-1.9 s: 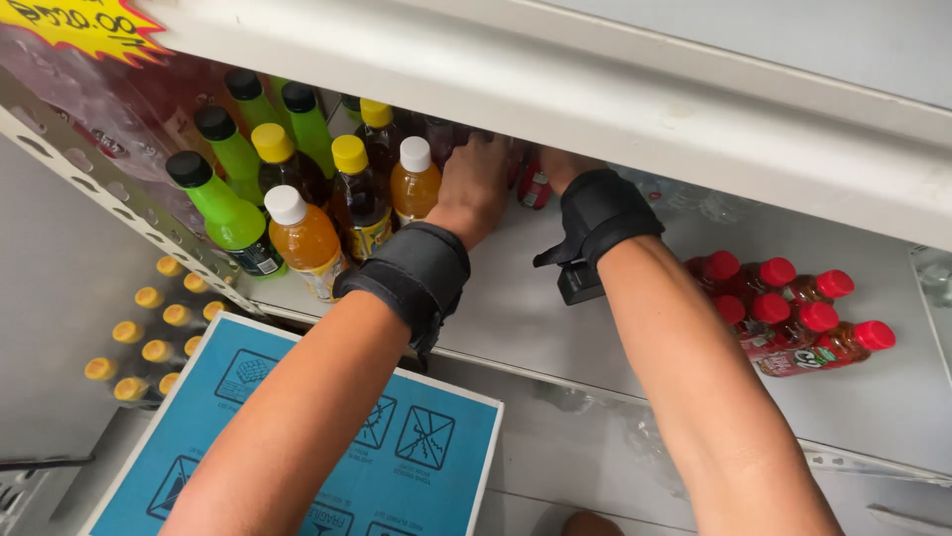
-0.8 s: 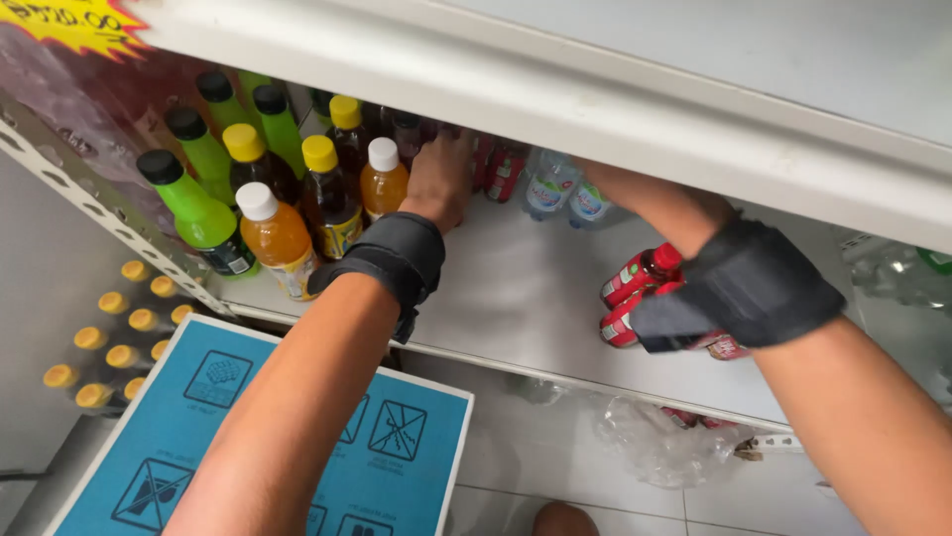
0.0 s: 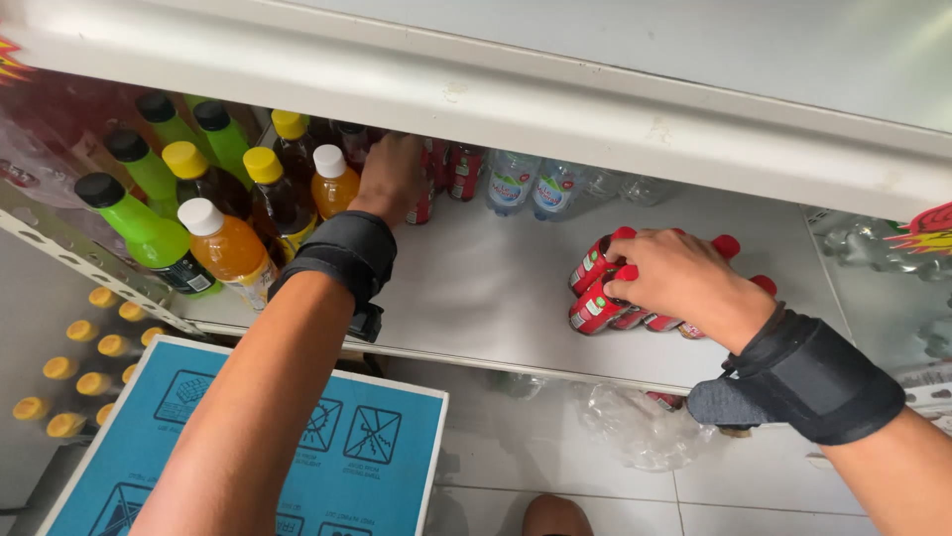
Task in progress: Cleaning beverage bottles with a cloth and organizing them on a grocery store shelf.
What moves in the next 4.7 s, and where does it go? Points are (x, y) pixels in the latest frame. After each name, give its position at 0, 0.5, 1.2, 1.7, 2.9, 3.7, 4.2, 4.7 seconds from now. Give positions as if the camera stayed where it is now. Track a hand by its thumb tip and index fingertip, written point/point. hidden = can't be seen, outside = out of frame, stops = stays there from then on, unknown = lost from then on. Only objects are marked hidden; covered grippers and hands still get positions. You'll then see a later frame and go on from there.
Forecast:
small red-capped tea bottle: (599, 304) (580, 308) (465, 213) hidden (455, 179) stops
small red-capped tea bottle: (597, 262) (597, 262) (597, 262) (597, 262) (410, 246) (405, 220) (402, 205) (402, 205)
small red-capped tea bottle: (632, 317) (632, 317) (632, 317) hidden (450, 250) (446, 222) stops
small red-capped tea bottle: (653, 266) (653, 266) (653, 266) (653, 266) (653, 266) (653, 266) (647, 287) (462, 286)
small red-capped tea bottle: (663, 320) (663, 320) (663, 320) (663, 320) (663, 320) (663, 320) (672, 310) (504, 322)
left hand: (416, 164)/(419, 139) (423, 165)/(426, 153) (435, 212)/(433, 155) (488, 216)/(492, 177) (412, 228)/(413, 200) (448, 233)/(448, 189) (667, 282)/(681, 248) (477, 271)/(478, 239)
right hand: (610, 288)/(612, 259) (594, 286)/(592, 259) (468, 185)/(476, 154) (531, 199)/(531, 182) (464, 220)/(466, 209) (580, 241)/(588, 218) (674, 300)/(678, 272) (514, 285)/(518, 263)

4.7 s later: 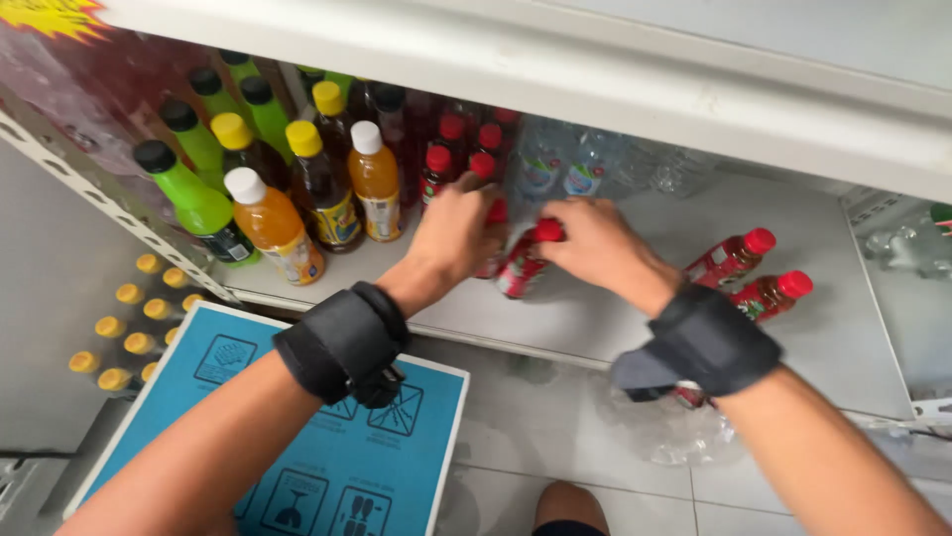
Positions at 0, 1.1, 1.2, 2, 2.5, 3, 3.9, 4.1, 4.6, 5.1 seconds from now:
small red-capped tea bottle: (488, 238) (412, 220) (409, 201) stops
small red-capped tea bottle: (527, 261) (453, 211) (453, 211) (453, 211) (453, 211) (453, 211) (453, 211) (453, 211) hidden hidden
small red-capped tea bottle: (727, 261) (727, 261) (727, 261) (705, 285) (438, 315) (371, 264) (364, 262) (369, 260) hidden hidden
small red-capped tea bottle: (766, 298) (766, 298) (766, 298) (730, 310) (488, 309) (425, 263) (416, 259) stops
left hand: (503, 232)/(505, 200) (429, 194)/(413, 163) (449, 191)/(436, 157) (716, 283)/(735, 260) (468, 283)/(471, 246) (413, 232)/(412, 197) (419, 219)/(415, 190) (417, 219)/(414, 189) (200, 401)/(198, 387) outside
right hand: (540, 246)/(544, 225) (714, 213)/(736, 191) (763, 246)/(792, 222) (733, 302)/(747, 274) (501, 287)/(508, 248) (441, 243)/(446, 206) (419, 414)/(402, 358) (426, 428)/(403, 353) (422, 407)/(392, 332) (422, 416)/(392, 336)

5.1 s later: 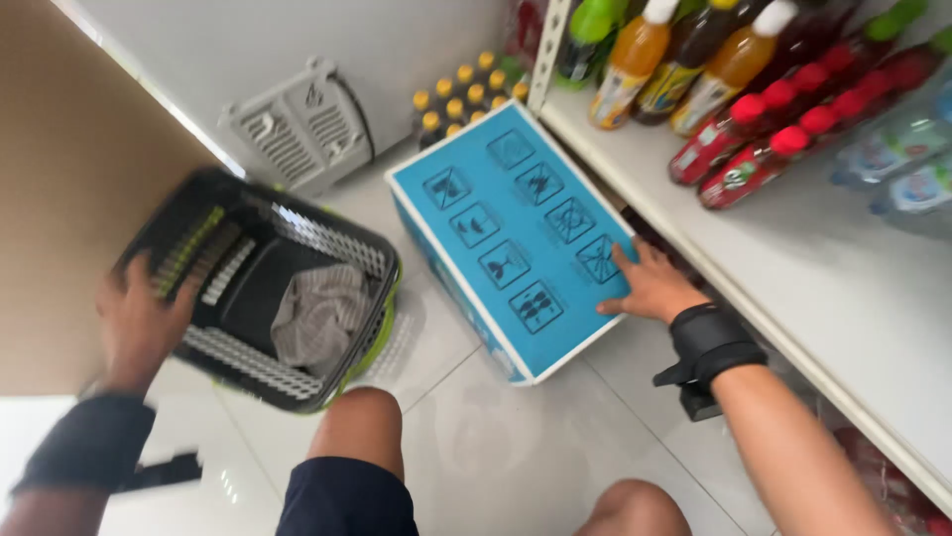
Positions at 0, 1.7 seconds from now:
left hand: (198, 284)/(147, 255) (222, 359)/(147, 370)
right hand: (602, 308)/(617, 241) (601, 326)/(614, 261)

